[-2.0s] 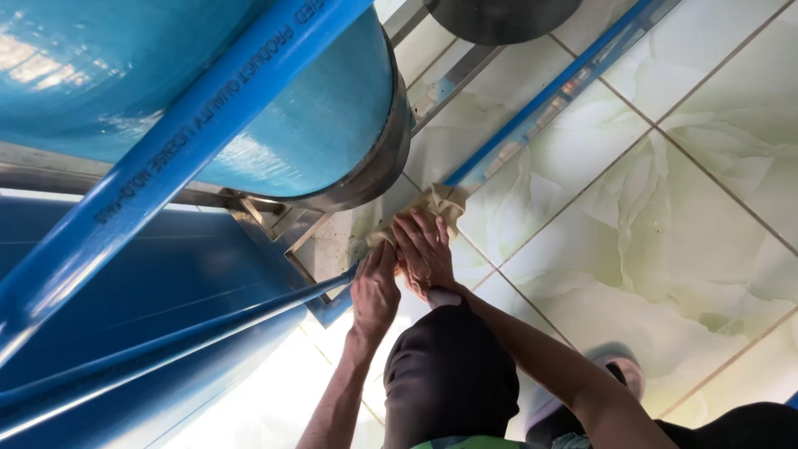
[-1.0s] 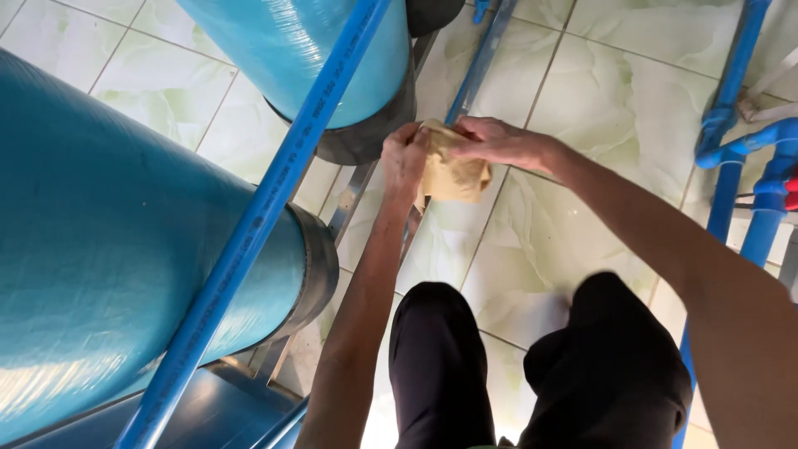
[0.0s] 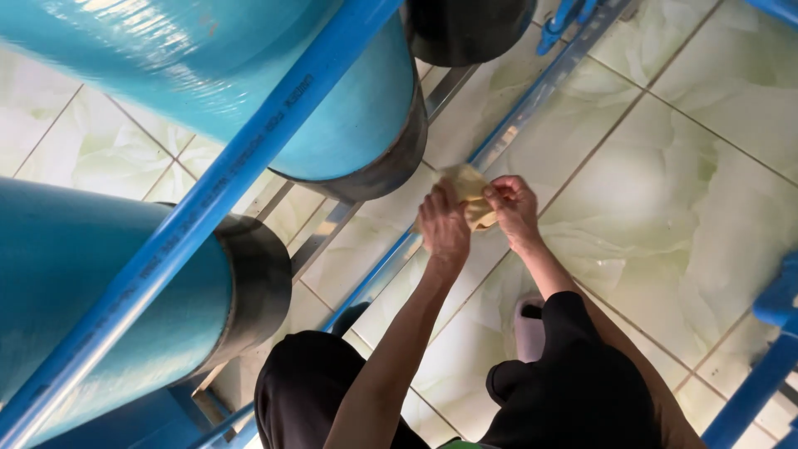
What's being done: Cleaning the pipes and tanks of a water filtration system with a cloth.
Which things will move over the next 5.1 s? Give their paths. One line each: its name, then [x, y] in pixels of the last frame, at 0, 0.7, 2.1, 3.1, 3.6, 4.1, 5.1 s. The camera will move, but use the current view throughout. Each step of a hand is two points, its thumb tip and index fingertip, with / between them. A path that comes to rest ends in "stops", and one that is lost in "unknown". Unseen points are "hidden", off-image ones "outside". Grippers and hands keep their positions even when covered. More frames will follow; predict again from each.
tan cleaning cloth: [470, 197] [460, 238] [492, 219] [558, 118] [554, 108] [445, 219] [421, 216]
left hand: [466, 204]/[441, 177] [451, 253]/[460, 219] [477, 239]/[493, 200] [553, 140]/[568, 97] [548, 128]/[562, 74] [427, 241]/[439, 200] [416, 246]/[410, 201]
right hand: [482, 190]/[487, 185] [483, 250]/[483, 239] [492, 242]/[493, 218] [547, 171]/[554, 146] [546, 152]/[551, 134] [462, 224]/[453, 218] [425, 242]/[435, 223]

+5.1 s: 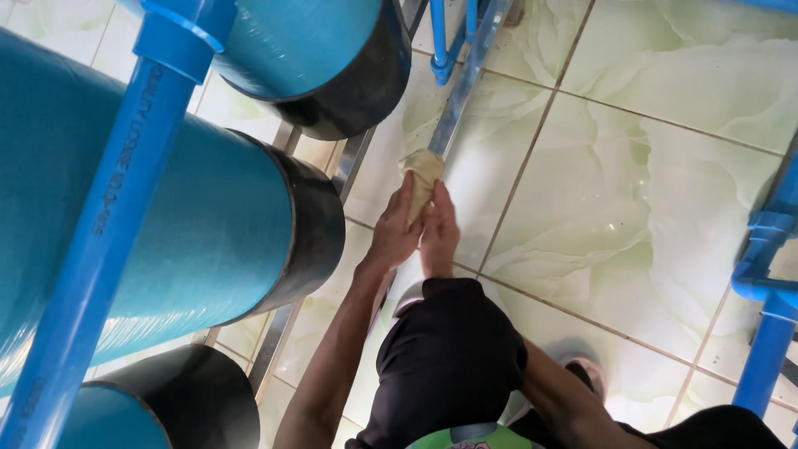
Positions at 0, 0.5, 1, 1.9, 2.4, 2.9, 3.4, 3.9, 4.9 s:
tan cleaning cloth: [421, 183] [449, 118] [412, 203] [468, 82] [493, 34] outside outside [492, 49] [487, 41]
left hand: [425, 214]/[406, 170] [438, 126]/[439, 102] [403, 227]/[399, 194] [465, 107]/[468, 71] [504, 81]/[503, 13] [527, 28]/outside [531, 7]/outside [495, 81]/[494, 26] [488, 46]/[479, 14]
right hand: [432, 208]/[437, 188] [445, 134]/[466, 113] [410, 237]/[426, 209] [455, 128]/[471, 91] [498, 78]/[499, 47] [535, 24]/[527, 4] [529, 30]/[525, 2] [500, 101]/[488, 77] [507, 82]/[496, 65]

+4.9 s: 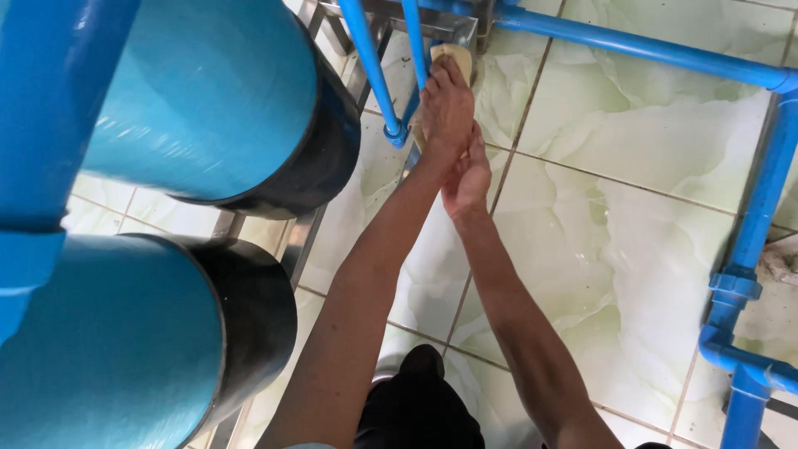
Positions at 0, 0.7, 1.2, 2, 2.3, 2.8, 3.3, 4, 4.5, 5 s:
tan cleaning cloth: [453, 87] [437, 112] [378, 262] [376, 265] [379, 253] [376, 240] [377, 241] [401, 198] [424, 112] [369, 247]
left hand: [454, 90]/[440, 55] [435, 136]/[421, 87] [385, 286]/[361, 250] [374, 272]/[368, 239] [368, 254]/[373, 229] [370, 250]/[372, 221] [370, 248]/[373, 223] [397, 205]/[395, 175] [422, 117]/[421, 89] [365, 259]/[363, 229]
right hand: [481, 136]/[465, 115] [467, 136]/[447, 117] [387, 308]/[388, 274] [372, 312]/[382, 277] [376, 289]/[393, 254] [372, 283]/[389, 247] [370, 286]/[384, 252] [401, 235]/[411, 200] [429, 133]/[437, 106] [359, 298]/[375, 255]

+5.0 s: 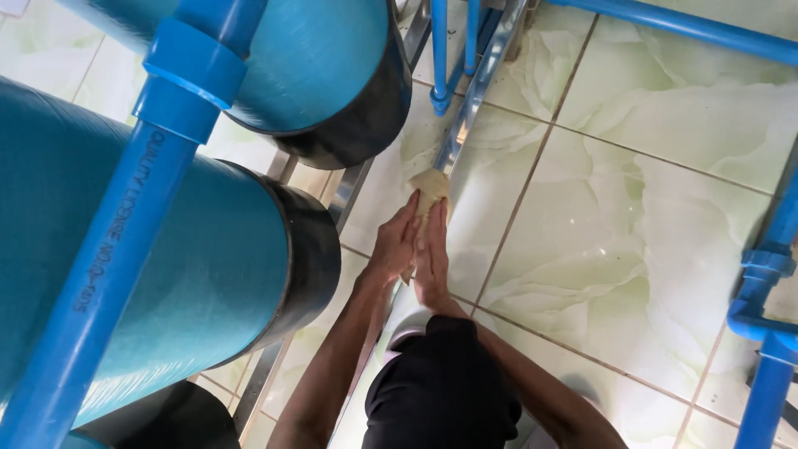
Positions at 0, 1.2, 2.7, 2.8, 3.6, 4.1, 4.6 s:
tan cleaning cloth: [428, 200] [433, 145] [533, 5] outside [536, 24] [535, 12] [540, 4]
left hand: [418, 216]/[418, 189] [431, 149]/[429, 120] [529, 26]/outside [535, 17]/outside [565, 45]/outside [555, 40]/outside [551, 43]/outside
right hand: [421, 240]/[437, 203] [436, 170]/[449, 132] [535, 20]/outside [538, 12]/outside [558, 50]/[557, 42] [553, 39]/[539, 24] [544, 51]/[528, 31]

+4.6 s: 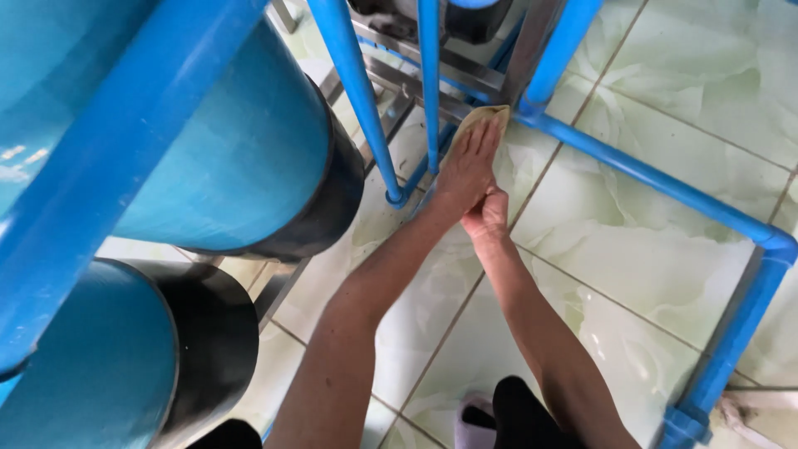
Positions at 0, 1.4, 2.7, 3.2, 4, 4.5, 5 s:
tan cleaning cloth: [479, 140] [437, 180] [337, 284] [387, 244] [393, 234] [443, 154] [422, 165]
left hand: [486, 170]/[496, 128] [450, 208]/[446, 167] [339, 318]/[323, 280] [380, 255]/[377, 235] [378, 245]/[379, 235] [435, 169]/[430, 156] [419, 191]/[406, 160]
right hand: [481, 174]/[470, 156] [463, 213]/[445, 202] [354, 315]/[351, 300] [380, 268]/[396, 248] [371, 262]/[401, 233] [423, 175]/[450, 151] [420, 188]/[437, 161]

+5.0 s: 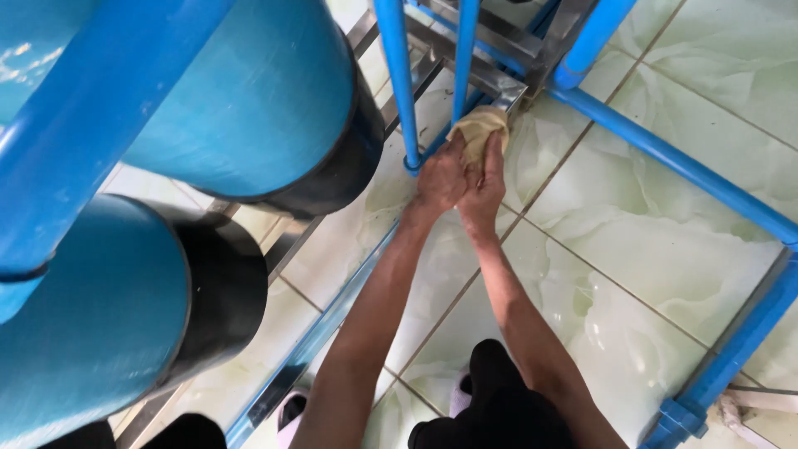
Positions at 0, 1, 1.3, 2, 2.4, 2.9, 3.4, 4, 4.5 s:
tan cleaning cloth: [479, 137] [352, 254] [339, 280] [236, 409] [279, 366] [296, 328] [189, 447] [377, 221] [384, 236]
left hand: [470, 166]/[460, 129] [347, 257]/[353, 244] [317, 300]/[326, 277] outside/[186, 447] [240, 412]/[240, 400] [202, 439]/[203, 419] [224, 372]/[218, 347] [266, 340]/[275, 317] [331, 299]/[315, 254]
right hand: [474, 163]/[497, 135] [358, 279]/[335, 238] [332, 301]/[307, 278] outside/[196, 437] [264, 407]/[239, 389] [288, 362]/[266, 337] [243, 403]/[230, 379] [397, 223]/[368, 206] [417, 221]/[406, 196]

